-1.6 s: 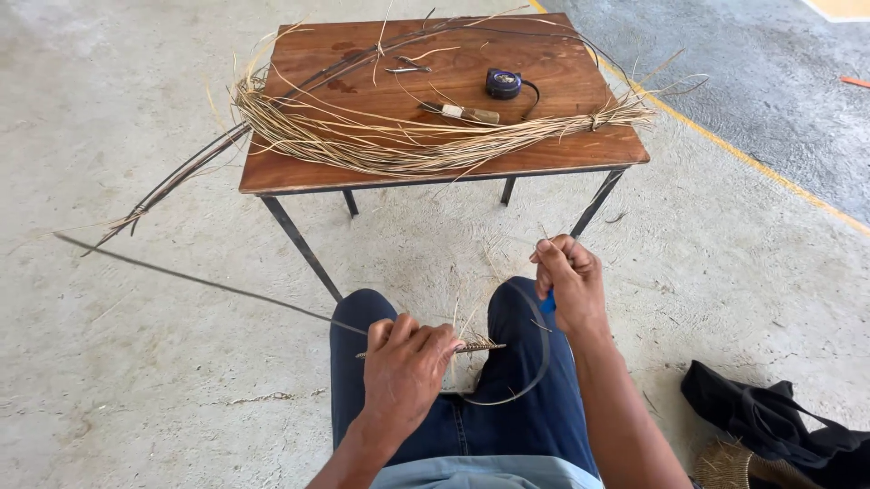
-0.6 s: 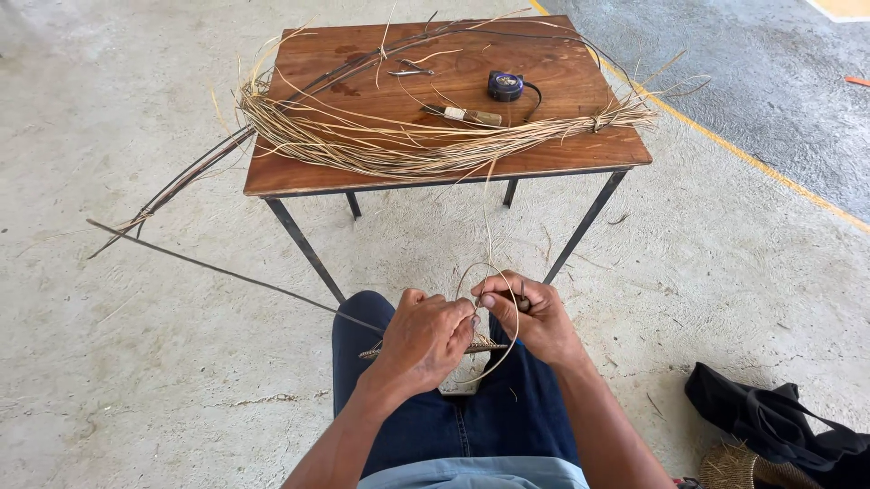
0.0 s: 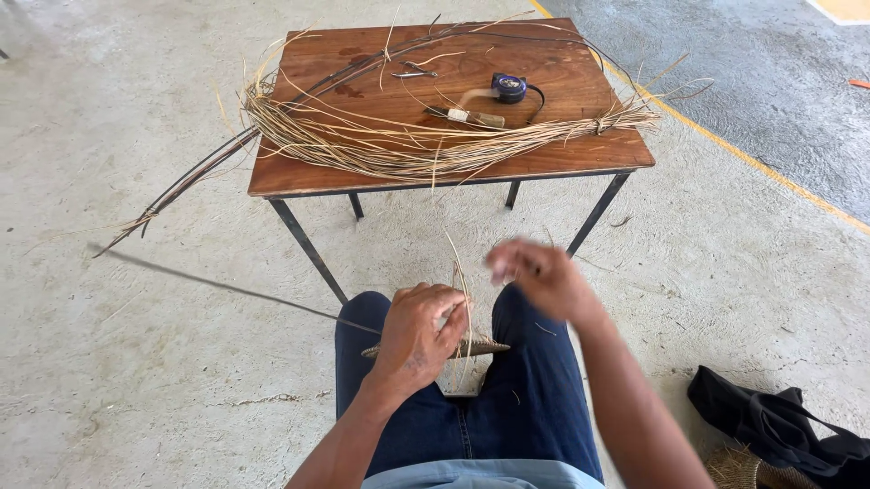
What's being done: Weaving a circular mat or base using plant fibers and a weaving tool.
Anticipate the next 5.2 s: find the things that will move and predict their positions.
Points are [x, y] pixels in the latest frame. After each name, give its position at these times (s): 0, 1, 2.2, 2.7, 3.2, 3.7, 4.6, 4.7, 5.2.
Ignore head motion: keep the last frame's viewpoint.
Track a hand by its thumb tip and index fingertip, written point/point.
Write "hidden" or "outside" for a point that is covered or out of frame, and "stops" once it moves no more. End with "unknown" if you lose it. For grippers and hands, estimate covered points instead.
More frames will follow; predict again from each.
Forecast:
wooden-handled knife: [468, 117] [527, 87] [505, 323] [504, 326] [500, 327] [504, 323] [504, 318] [511, 324] [520, 330]
thin pale weaving strand: [466, 306] [488, 307] [527, 348] [526, 351] [527, 349] [530, 350] [519, 346] [523, 346] [502, 327]
left hand: [467, 312]/[468, 304] [456, 293]/[464, 299] [472, 315]/[477, 331] [470, 320]/[472, 336] [466, 321]/[466, 337] [473, 318]/[468, 333] [474, 312]/[474, 311] [474, 311]/[474, 310] [467, 299]/[479, 297]
right hand: [499, 264]/[490, 260] [537, 94]/[551, 100] [495, 325]/[487, 300] [494, 327]/[487, 309] [494, 332]/[479, 310] [496, 330]/[480, 302] [491, 317]/[479, 299] [496, 313]/[482, 299] [503, 319]/[488, 285]

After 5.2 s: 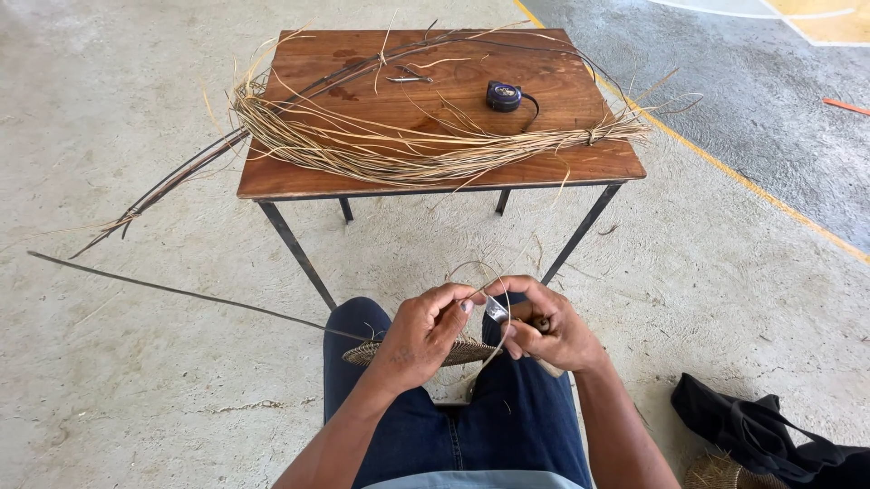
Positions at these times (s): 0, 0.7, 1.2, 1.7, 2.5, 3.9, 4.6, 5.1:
wooden-handled knife: [523, 337] [514, 326] [574, 172] [510, 120] [502, 129] stops
blue-handled awl: hidden hidden hidden hidden [516, 358] hidden [495, 324] [480, 334]
thin pale weaving strand: [504, 333] [518, 344] [508, 325] [519, 322] [546, 289] [494, 435] [511, 364] [526, 439]
left hand: [470, 304]/[481, 302] [473, 312]/[476, 317] [448, 317]/[440, 296] [423, 342]/[423, 325] [442, 320]/[441, 310] [443, 355]/[437, 347] stops
right hand: [505, 325]/[490, 290] [495, 315]/[484, 295] [559, 151]/[561, 160] [491, 112]/[503, 100] [475, 342]/[466, 343] [453, 407]/[448, 394] [469, 328]/[462, 319] [442, 300]/[432, 311]

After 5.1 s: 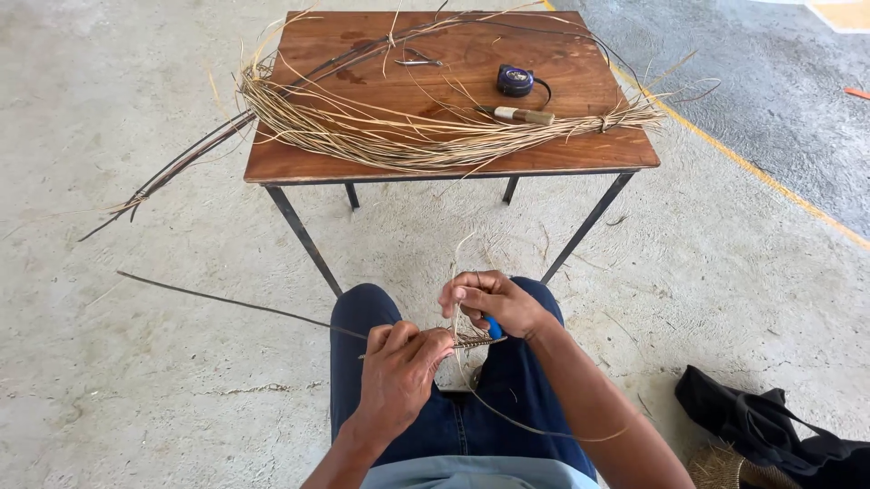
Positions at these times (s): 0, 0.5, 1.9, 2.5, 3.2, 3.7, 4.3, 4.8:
round woven fiber mat: [455, 344] [456, 343] [451, 339] [454, 341] [444, 334] [435, 327] [431, 330] [435, 323]
blue-handled awl: [491, 325] [491, 311] [492, 317] [499, 296] [502, 331] [475, 314] hidden hidden
thin pale weaving strand: [537, 431] [632, 396] [633, 377] [557, 434] [458, 247] [477, 260] [448, 300] [652, 374]
left hand: [453, 352]/[450, 340] [453, 353]/[448, 342] [446, 338]/[447, 323] [446, 339]/[447, 328] [440, 315]/[452, 301] [435, 287]/[447, 281] [443, 282]/[444, 276] [436, 275]/[441, 258]
right hand: [453, 291]/[442, 301] [459, 258]/[454, 272] [465, 307]/[464, 305] [471, 287]/[468, 290] [472, 317]/[470, 310] [452, 294]/[460, 284] [464, 324]/[459, 326] [807, 393]/[800, 400]

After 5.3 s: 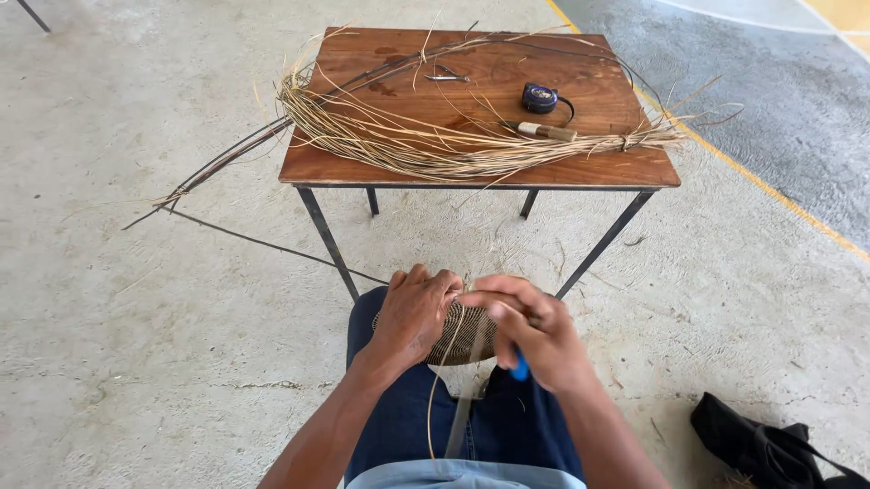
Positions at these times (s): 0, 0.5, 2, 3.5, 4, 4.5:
blue-handled awl: [518, 363] [507, 339] [520, 351] [518, 330] hidden hidden
thin pale weaving strand: [435, 387] [505, 401] [495, 412] [553, 354] [471, 257] [525, 286]
left hand: [453, 297]/[454, 287] [452, 324]/[450, 316] [453, 335]/[455, 320] [447, 312]/[473, 300] [451, 305]/[471, 290] [452, 290]/[468, 281]
right hand: [502, 303]/[484, 282] [467, 290]/[463, 287] [470, 313]/[468, 316] [467, 289]/[467, 297] [468, 319]/[460, 312] [497, 330]/[483, 326]

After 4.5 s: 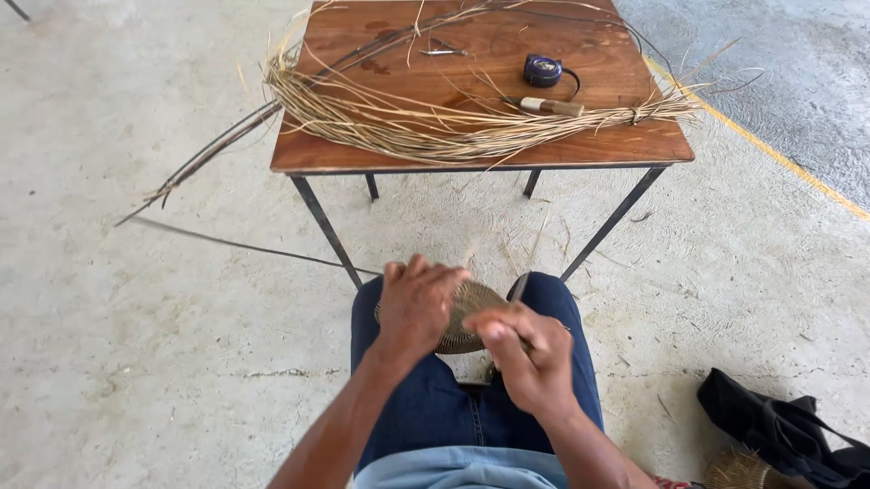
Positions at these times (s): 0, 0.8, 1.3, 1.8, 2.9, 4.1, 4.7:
round woven fiber mat: [451, 316] [460, 335] [461, 339] [456, 338] [457, 336] [448, 328] [452, 325]
blue-handled awl: hidden hidden hidden [501, 311] [504, 311] hidden [739, 459]
thin pale weaving strand: [523, 278] [477, 247] [469, 255] [495, 273] [543, 304] [483, 264] [533, 425]
left hand: [450, 281]/[466, 271] [454, 322]/[455, 312] [450, 333]/[456, 319] [452, 330]/[453, 316] [452, 333]/[455, 316] [444, 301]/[456, 291] [447, 304]/[454, 294]
right hand: [495, 326]/[481, 321] [467, 293]/[467, 297] [514, 253]/[520, 266] [467, 308]/[462, 299] [476, 300]/[471, 309] [458, 314]/[463, 302] [701, 371]/[680, 359]

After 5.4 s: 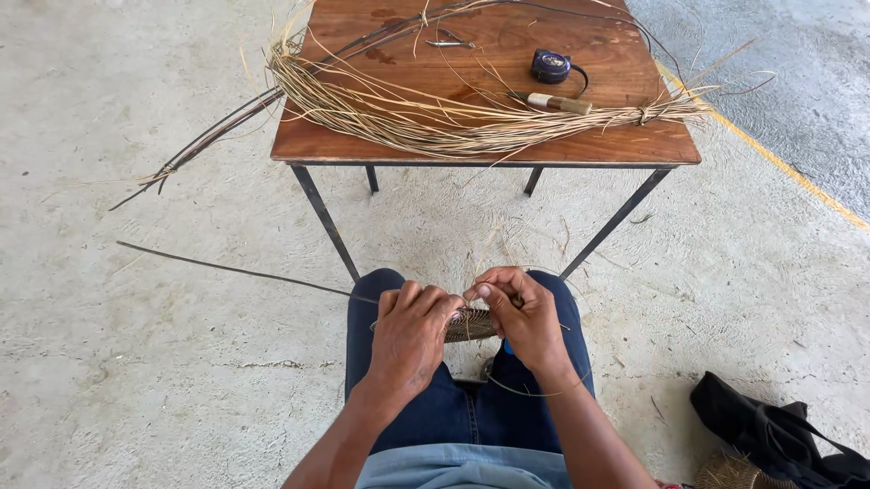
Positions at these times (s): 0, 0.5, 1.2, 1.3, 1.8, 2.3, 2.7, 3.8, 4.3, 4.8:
round woven fiber mat: [457, 325] [456, 325] [459, 326] [460, 325] [456, 328] [460, 330] [461, 326] [454, 315] [455, 314] [452, 307]
blue-handled awl: [508, 342] [511, 343] [523, 339] [525, 340] [504, 352] [529, 403] [532, 378] hidden [515, 321] outside
thin pale weaving strand: [544, 394] [545, 389] [533, 376] [527, 366] [531, 296] [506, 366] [551, 322] [477, 213] [489, 219] [664, 315]
left hand: [452, 317]/[460, 300] [455, 318]/[459, 302] [457, 318]/[457, 310] [458, 315]/[456, 308] [464, 304]/[467, 295] [467, 317]/[465, 311] [466, 304]/[464, 298] [462, 281]/[482, 268] [464, 273]/[484, 262] [456, 259]/[471, 254]
right hand: [484, 287]/[479, 284] [479, 285]/[475, 287] [467, 294]/[464, 302] [468, 294]/[466, 305] [487, 322]/[477, 308] [534, 386]/[527, 378] [537, 346]/[525, 320] [472, 291]/[481, 280] [488, 295]/[491, 279] [780, 255]/[734, 255]

